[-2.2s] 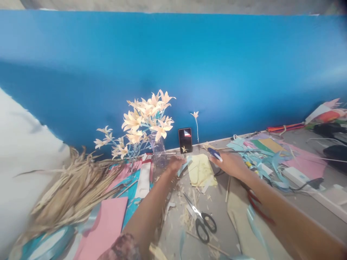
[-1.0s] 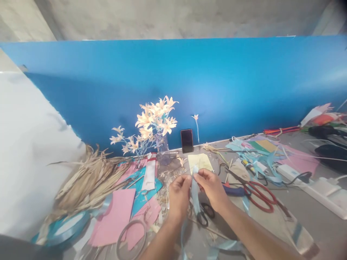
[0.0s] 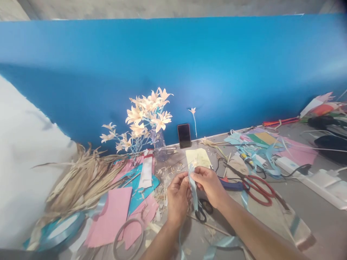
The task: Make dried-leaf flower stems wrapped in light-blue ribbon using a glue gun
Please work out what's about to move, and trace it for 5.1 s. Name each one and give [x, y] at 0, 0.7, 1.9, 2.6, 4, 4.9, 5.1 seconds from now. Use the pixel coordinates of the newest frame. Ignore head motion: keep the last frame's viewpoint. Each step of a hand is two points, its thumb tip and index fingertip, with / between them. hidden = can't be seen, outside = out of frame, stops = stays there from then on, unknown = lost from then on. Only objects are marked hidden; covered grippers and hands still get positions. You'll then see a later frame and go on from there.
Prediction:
left hand: [189, 176]/[189, 176] [190, 178]/[191, 175] [193, 181]/[194, 179] [194, 182]/[193, 183] [193, 180]/[191, 180] stops
right hand: [190, 174]/[195, 179] [190, 174]/[193, 173] [195, 170]/[200, 177] [197, 172]/[197, 175] [195, 180]/[195, 182] [192, 185]/[193, 191] [191, 188]/[193, 196]

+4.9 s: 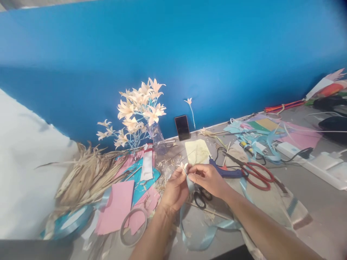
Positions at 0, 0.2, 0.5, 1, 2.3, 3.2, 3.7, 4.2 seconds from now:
right hand: [189, 176]/[191, 181] [188, 179]/[190, 186] [188, 180]/[190, 185] [188, 178]/[191, 180] [192, 174]/[191, 175] [194, 173]/[196, 178] [193, 174]/[194, 178] [193, 171]/[194, 175]

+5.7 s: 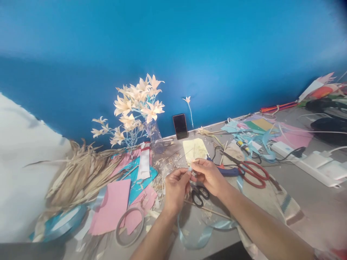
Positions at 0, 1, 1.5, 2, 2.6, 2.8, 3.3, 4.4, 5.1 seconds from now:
dark blue glue gun: [227, 172] [215, 170] [213, 179] [206, 185] [210, 183] [212, 172] [215, 178] [211, 183] [210, 170]
dried-leaf flower with light-blue ribbon stem: [190, 170] [184, 167] [185, 169] [187, 172] [187, 171] [187, 171] [188, 169] [189, 171] [193, 172]
left hand: [192, 171]/[192, 175] [186, 169]/[185, 173] [186, 171]/[184, 173] [187, 172]/[187, 175] [187, 172]/[186, 175] [187, 171]/[187, 174] [190, 171]/[188, 175] [190, 172]/[189, 175] [195, 174]/[193, 178]
right hand: [190, 165]/[193, 170] [226, 174]/[222, 171] [220, 182]/[210, 173] [213, 185]/[204, 182] [221, 182]/[208, 177] [223, 175]/[213, 169] [219, 181]/[212, 179] [215, 185]/[212, 189] [217, 172]/[208, 164]

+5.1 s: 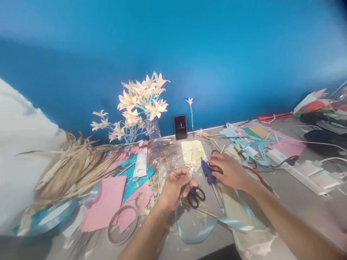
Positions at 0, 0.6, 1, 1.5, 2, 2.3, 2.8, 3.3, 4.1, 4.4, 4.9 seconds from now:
dark blue glue gun: [208, 172] [206, 165] stops
dried-leaf flower with light-blue ribbon stem: [191, 172] [197, 183] [198, 182] [199, 175] [195, 174] [197, 182] [199, 176] [194, 176] [199, 183] [201, 181] [198, 180]
left hand: [193, 174]/[191, 178] [200, 187]/[202, 189] [201, 184]/[203, 189] [198, 179]/[201, 181] [195, 173]/[195, 184] [199, 179]/[201, 184] [200, 177]/[198, 185] [196, 178]/[196, 182] [203, 183]/[200, 183] [203, 185]/[199, 182] [202, 183]/[198, 181]
right hand: [214, 174]/[206, 166] [205, 181]/[189, 158] [204, 179]/[192, 157] [200, 168]/[196, 155] [205, 168]/[198, 154] [201, 173]/[195, 155] [201, 170]/[198, 156] [197, 175]/[196, 176] [202, 171]/[201, 177] stops

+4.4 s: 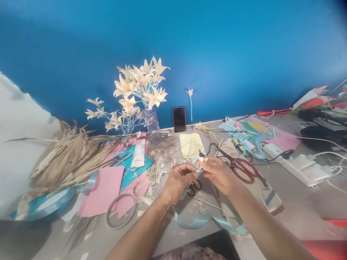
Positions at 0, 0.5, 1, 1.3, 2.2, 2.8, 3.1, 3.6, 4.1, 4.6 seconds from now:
dark blue glue gun: [204, 156] [204, 156] [204, 156] [204, 156] [208, 165] [201, 180] [201, 179] [207, 177] [206, 164] [227, 168]
dried-leaf flower with light-blue ribbon stem: [198, 171] [195, 170] [197, 170] [196, 168] [183, 165] [182, 166] [183, 166] [182, 165] [188, 167] [195, 172]
left hand: [200, 175]/[196, 173] [199, 174]/[195, 172] [199, 174]/[194, 173] [198, 171]/[192, 172] [184, 165]/[182, 166] [184, 164]/[181, 166] [185, 164]/[182, 166] [186, 163]/[181, 166] [192, 170]/[188, 170] [197, 177]/[196, 175]
right hand: [199, 164]/[200, 167] [199, 164]/[198, 165] [200, 164]/[199, 164] [200, 163]/[198, 162] [220, 169]/[212, 161] [212, 184]/[201, 178] [212, 183]/[202, 177] [217, 180]/[206, 172] [210, 167]/[204, 161] [201, 173]/[195, 169]

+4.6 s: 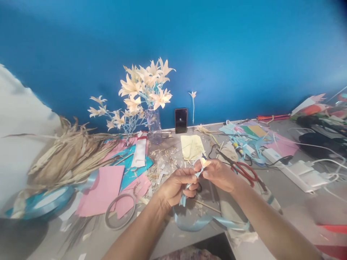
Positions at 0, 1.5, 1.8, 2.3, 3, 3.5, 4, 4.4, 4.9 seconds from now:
dried-leaf flower with light-blue ribbon stem: [198, 174] [200, 167] [198, 167] [190, 170] [178, 159] [186, 160] [185, 161] [181, 159] [185, 163]
left hand: [199, 180]/[199, 177] [196, 173]/[199, 175] [193, 169]/[194, 174] [195, 168]/[190, 171] [182, 160]/[182, 164] [187, 162]/[183, 166] [181, 161]/[181, 164] [184, 159]/[179, 164] [184, 162]/[183, 164]
right hand: [204, 176]/[197, 171] [200, 164]/[204, 168] [201, 168]/[198, 165] [213, 159]/[214, 170] [191, 147]/[196, 161] [191, 153]/[189, 157] [191, 150]/[187, 152] [191, 151]/[188, 156] [187, 160]/[189, 167]

